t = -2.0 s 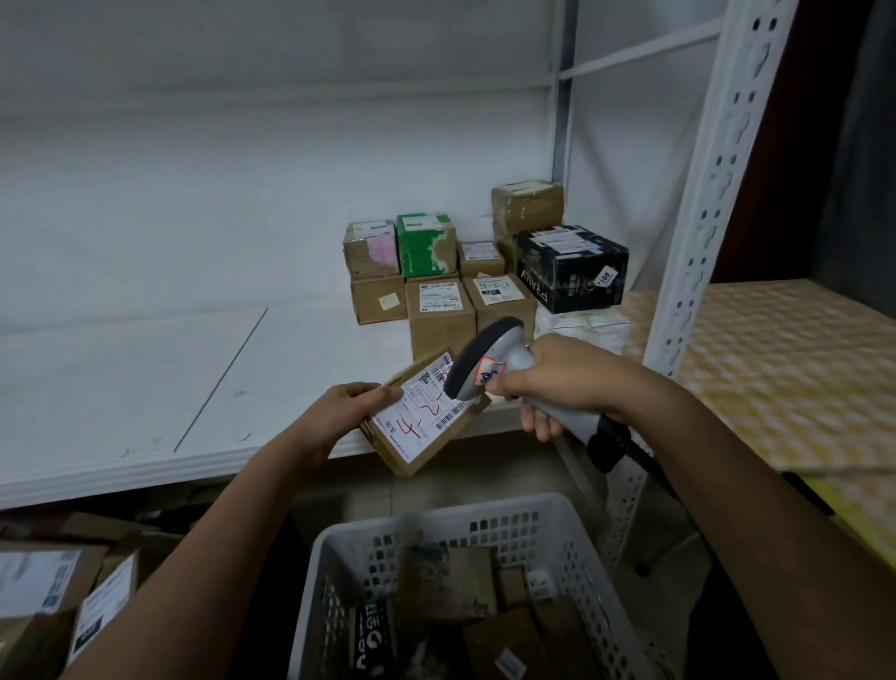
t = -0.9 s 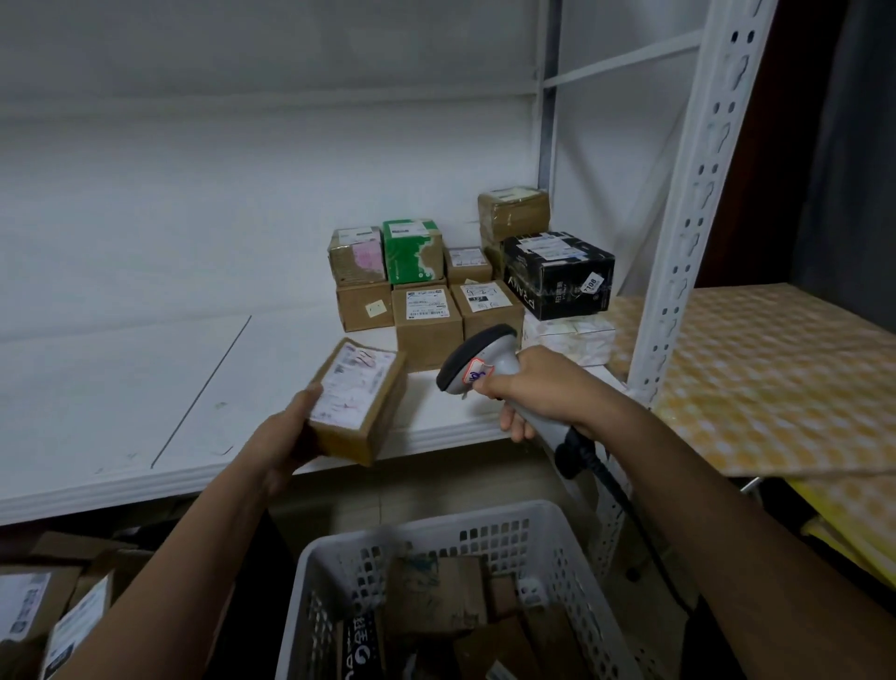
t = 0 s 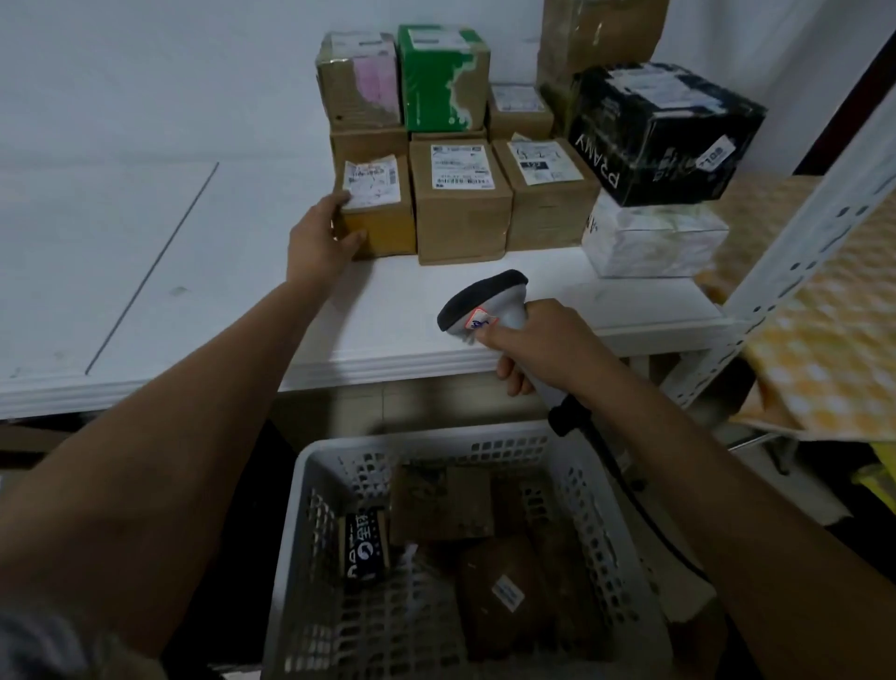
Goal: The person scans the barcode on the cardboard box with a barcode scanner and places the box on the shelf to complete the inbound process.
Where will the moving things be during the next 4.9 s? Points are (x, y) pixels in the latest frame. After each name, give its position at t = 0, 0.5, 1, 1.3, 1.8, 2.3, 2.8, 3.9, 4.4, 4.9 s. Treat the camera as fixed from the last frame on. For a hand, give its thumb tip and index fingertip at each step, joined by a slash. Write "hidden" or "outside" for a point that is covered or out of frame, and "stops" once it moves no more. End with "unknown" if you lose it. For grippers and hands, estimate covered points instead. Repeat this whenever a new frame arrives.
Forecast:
gray corded barcode scanner: (494, 311) (500, 335) (500, 487) (530, 480) (534, 475) (540, 474) (564, 465) (544, 451) (581, 441) (583, 420)
taped cardboard box labeled 220 and 3-2-2: (441, 503) (441, 503) (441, 503) (441, 503) (451, 493) (452, 491) (422, 494) (423, 508) (452, 486) (458, 458)
left hand: (363, 235)/(346, 197) (366, 249)/(343, 198) (383, 502)/(390, 485) (421, 534)/(414, 475) (425, 544)/(424, 483) (447, 519)/(451, 464) (455, 520)/(472, 502) (411, 478)/(381, 466) (393, 448)/(394, 445) (415, 425)/(375, 410)
right hand: (476, 329)/(498, 367) (479, 355)/(497, 392) (483, 505)/(495, 537) (515, 492)/(519, 512) (516, 481)/(522, 510) (524, 480)/(528, 505) (544, 471)/(549, 494) (522, 460)/(524, 482) (554, 445)/(552, 480) (554, 426)/(553, 453)

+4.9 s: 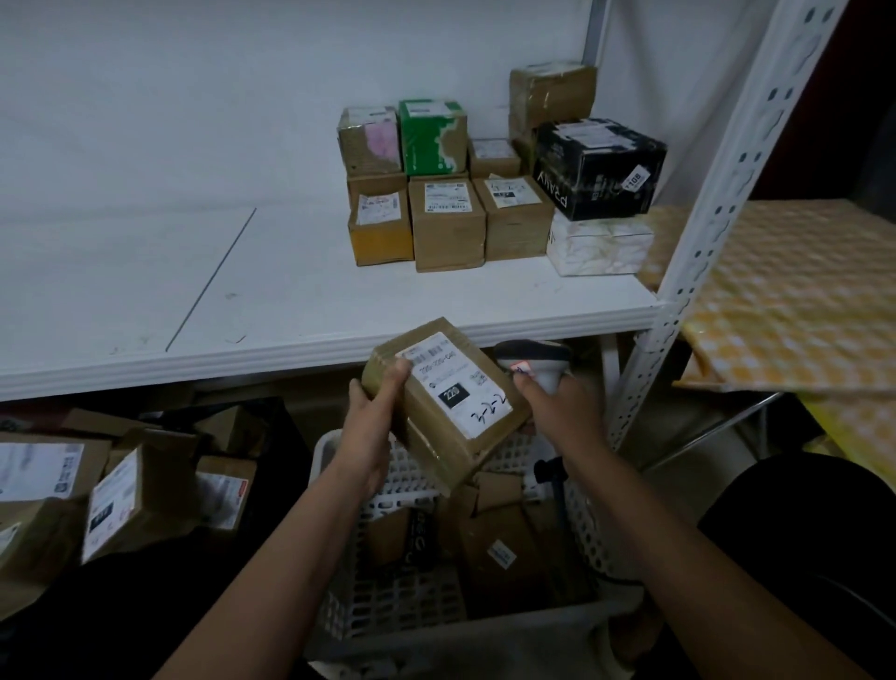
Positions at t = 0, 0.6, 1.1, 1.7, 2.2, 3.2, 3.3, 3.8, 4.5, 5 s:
gray corded barcode scanner: (539, 366) (552, 338) (604, 209) (585, 150) (576, 144) (402, 238) (391, 249) (392, 247) (425, 304) (514, 428)
taped cardboard box labeled 220 and 3-2-2: (447, 400) (455, 377) (463, 273) (480, 251) (479, 251) (288, 258) (282, 242) (316, 188) stops
left hand: (412, 365)/(383, 373) (450, 392)/(426, 379) (461, 289)/(439, 281) (477, 261)/(455, 257) (474, 258)/(455, 261) (295, 283)/(273, 240) (274, 264)/(257, 227) (324, 208)/(300, 184) (334, 288)/(344, 269) (483, 549)/(475, 528)
right hand: (517, 370)/(519, 395) (532, 346)/(540, 359) (575, 220)/(571, 250) (553, 174)/(557, 207) (548, 168)/(547, 205) (389, 256)/(399, 283) (380, 264)/(391, 290) (378, 261)/(391, 288) (412, 324)/(431, 349) (499, 442)/(510, 463)

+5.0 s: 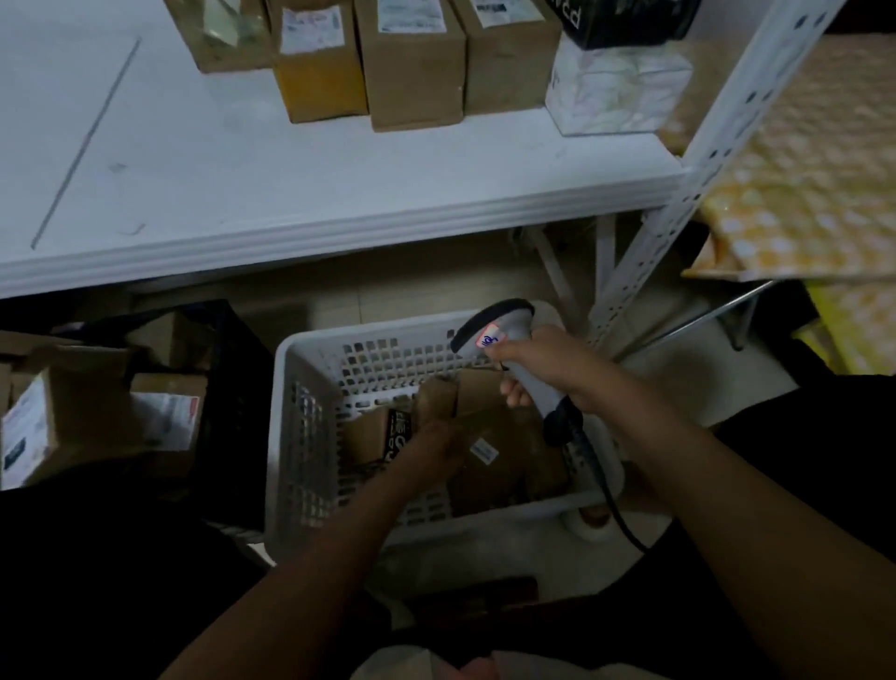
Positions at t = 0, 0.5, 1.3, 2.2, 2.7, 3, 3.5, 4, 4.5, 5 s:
gray corded barcode scanner: (503, 331) (553, 339) (642, 172) (571, 54) (553, 40) (604, 7) outside outside outside outside
long brown box with large label and small diagonal sticker: (486, 457) (488, 447) (509, 317) (418, 120) (434, 106) (443, 102) (450, 100) (452, 96) (459, 100) outside
left hand: (466, 452)/(457, 430) (505, 460)/(472, 401) (489, 344)/(417, 247) (330, 108)/(371, 146) (406, 134)/(410, 170) (427, 167)/(439, 185) (435, 169)/(453, 182) (441, 158)/(458, 181) (419, 160)/(447, 168) (80, 44)/(152, 75)
right hand: (485, 348)/(497, 370) (530, 349)/(536, 377) (606, 184)/(589, 223) (537, 62)/(526, 109) (519, 57)/(513, 96) (561, 29)/(556, 97) outside/(563, 72) (543, 19)/(553, 94) (552, 15)/(552, 90) outside/(418, 21)

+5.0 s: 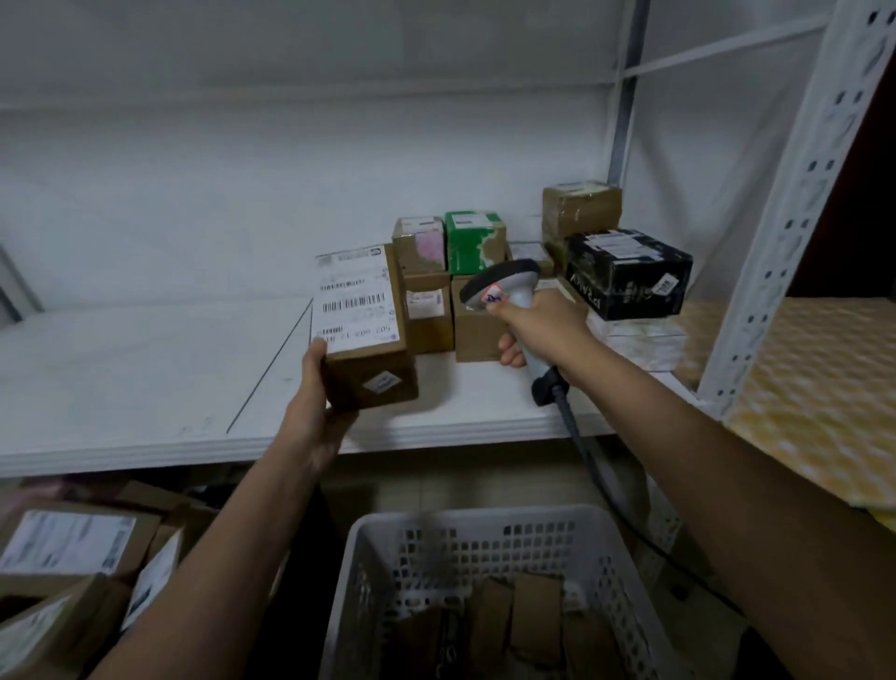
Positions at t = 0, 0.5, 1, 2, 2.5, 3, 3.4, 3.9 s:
gray corded barcode scanner: (510, 287) (461, 305) (448, 314) (496, 468) (527, 565) (530, 580) (526, 543) (590, 450)
long brown box with large label and small diagonal sticker: (364, 324) (324, 256) (361, 243) stops
small brown box with black printed sides: (423, 644) (423, 644) (423, 644) (423, 644) (423, 644) (427, 642) (450, 600) (512, 523)
left hand: (326, 341)/(350, 351) (297, 252)/(318, 262) (332, 228)/(333, 255) (426, 473)/(438, 464) (460, 652)/(443, 624) (447, 665)/(449, 605) (470, 620)/(440, 560) (504, 536)/(479, 471)
right hand: (486, 300)/(497, 329) (447, 317)/(460, 343) (435, 327)/(446, 344) (487, 488)/(511, 520) (512, 577)/(525, 606) (510, 590)/(527, 622) (512, 552)/(519, 578) (570, 460)/(569, 488)

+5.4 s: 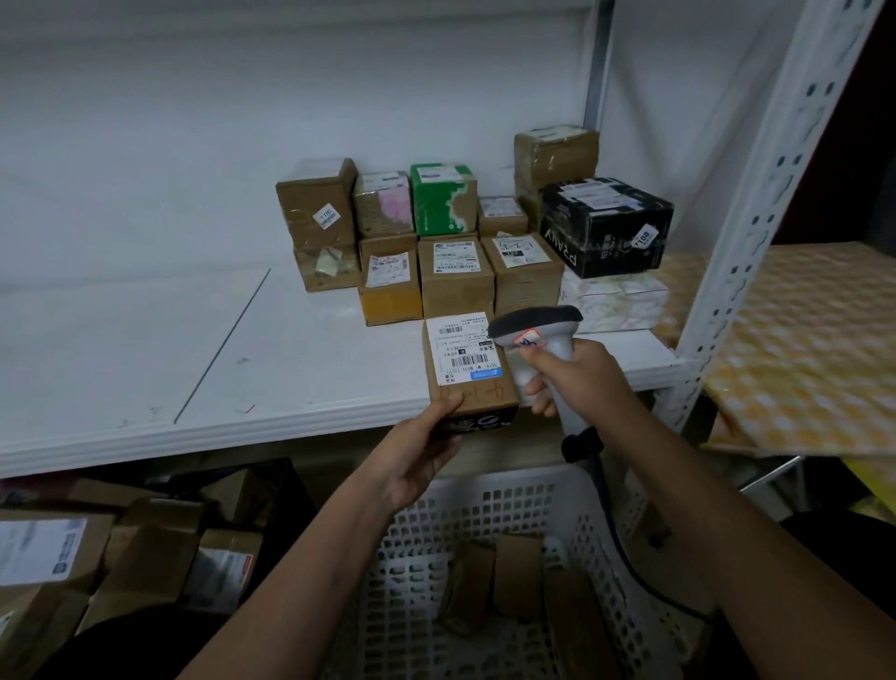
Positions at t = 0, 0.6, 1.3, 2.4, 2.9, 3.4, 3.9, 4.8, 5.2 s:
gray corded barcode scanner: (542, 335) (560, 316) (556, 319) (611, 260) (596, 272) (586, 284) (581, 288) (536, 453) (542, 507)
small brown box with black printed sides: (469, 369) (472, 356) (471, 351) (510, 187) (519, 190) (513, 194) (511, 189) hidden hidden
left hand: (461, 401)/(465, 407) (473, 396)/(470, 394) (472, 393)/(473, 391) (493, 177)/(505, 205) (507, 200)/(515, 200) (525, 238)/(514, 211) (527, 219)/(509, 210) (449, 538)/(452, 522) (463, 604)/(442, 585)
right hand: (522, 346)/(527, 376) (535, 336)/(544, 369) (532, 340)/(542, 367) (587, 274)/(591, 302) (578, 281)/(580, 307) (568, 292)/(568, 317) (562, 297)/(564, 325) (520, 467)/(526, 493) (525, 518)/(534, 546)

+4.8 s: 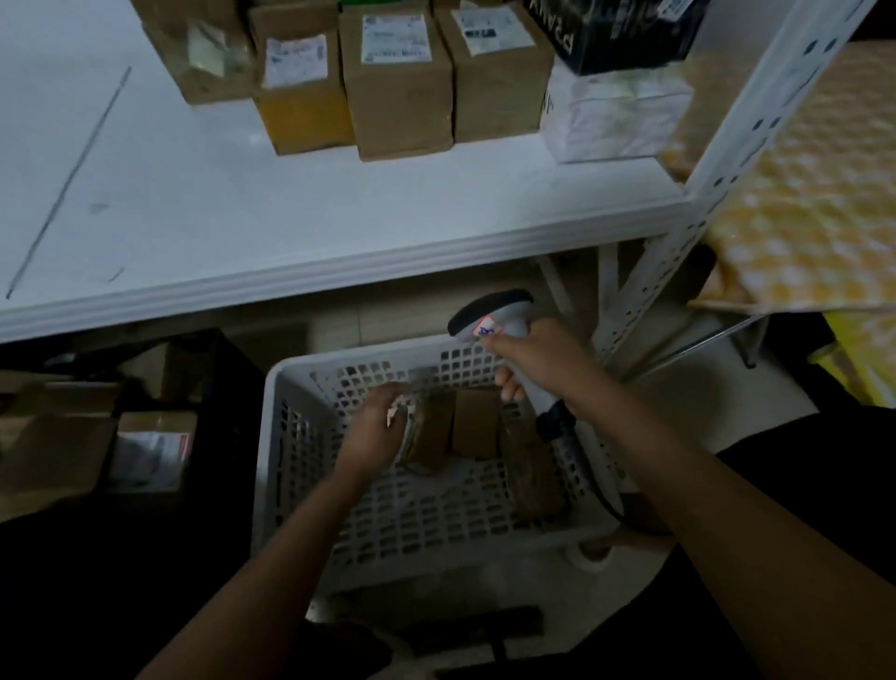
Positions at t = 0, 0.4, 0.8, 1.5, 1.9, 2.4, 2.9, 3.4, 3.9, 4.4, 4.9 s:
gray corded barcode scanner: (500, 318) (504, 372) (500, 378) (486, 352) (491, 338) (537, 157) outside outside outside outside outside
small yellow-taped box with 4003 sticker: (426, 428) (426, 428) (431, 427) (425, 400) (438, 379) (418, 244) (373, 54) (385, 51) (385, 71) outside outside
left hand: (402, 408)/(406, 391) (423, 457)/(403, 441) (450, 464)/(414, 432) (410, 420)/(416, 421) (410, 416)/(421, 405) (389, 312)/(398, 288) (358, 124)/(366, 118) (372, 121)/(378, 108) (365, 135)/(376, 122) outside outside
right hand: (480, 335)/(486, 362) (485, 383)/(494, 410) (483, 380)/(490, 400) (468, 362)/(474, 384) (468, 355)/(470, 382) (494, 195)/(503, 248) outside outside/(522, 41) outside/(520, 38) outside/(469, 55) (422, 20)/(438, 67)

